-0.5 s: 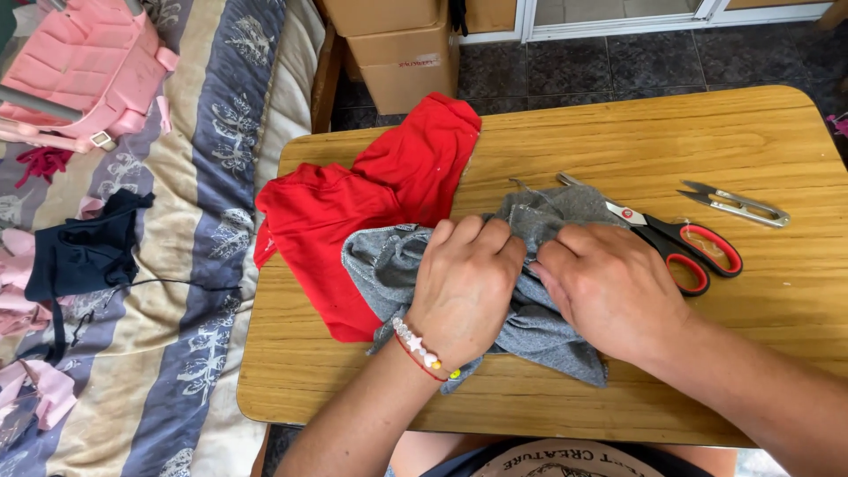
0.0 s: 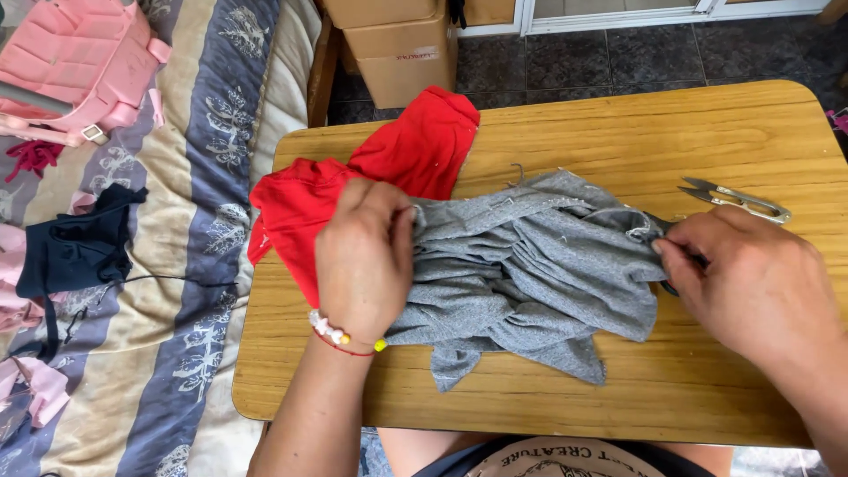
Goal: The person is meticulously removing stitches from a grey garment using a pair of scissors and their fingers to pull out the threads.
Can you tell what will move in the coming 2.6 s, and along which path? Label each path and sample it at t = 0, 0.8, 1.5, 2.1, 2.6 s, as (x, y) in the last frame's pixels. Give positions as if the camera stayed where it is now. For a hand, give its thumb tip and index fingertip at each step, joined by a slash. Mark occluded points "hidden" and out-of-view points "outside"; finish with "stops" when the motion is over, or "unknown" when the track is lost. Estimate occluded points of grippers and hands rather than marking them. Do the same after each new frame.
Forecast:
grey garment: (517, 272) (533, 253) (545, 253) (521, 272) (496, 273)
scissors with red and black handles: (670, 237) (691, 246) (677, 313) stops
left hand: (408, 212)/(406, 216) (484, 233)/(488, 244) (409, 295)/(417, 275) (431, 253)/(434, 239) (401, 199)/(396, 216)
right hand: (664, 249)/(679, 247) (682, 287)/(719, 253) (665, 175)/(667, 192) (621, 213)/(612, 204) (617, 235)/(612, 215)

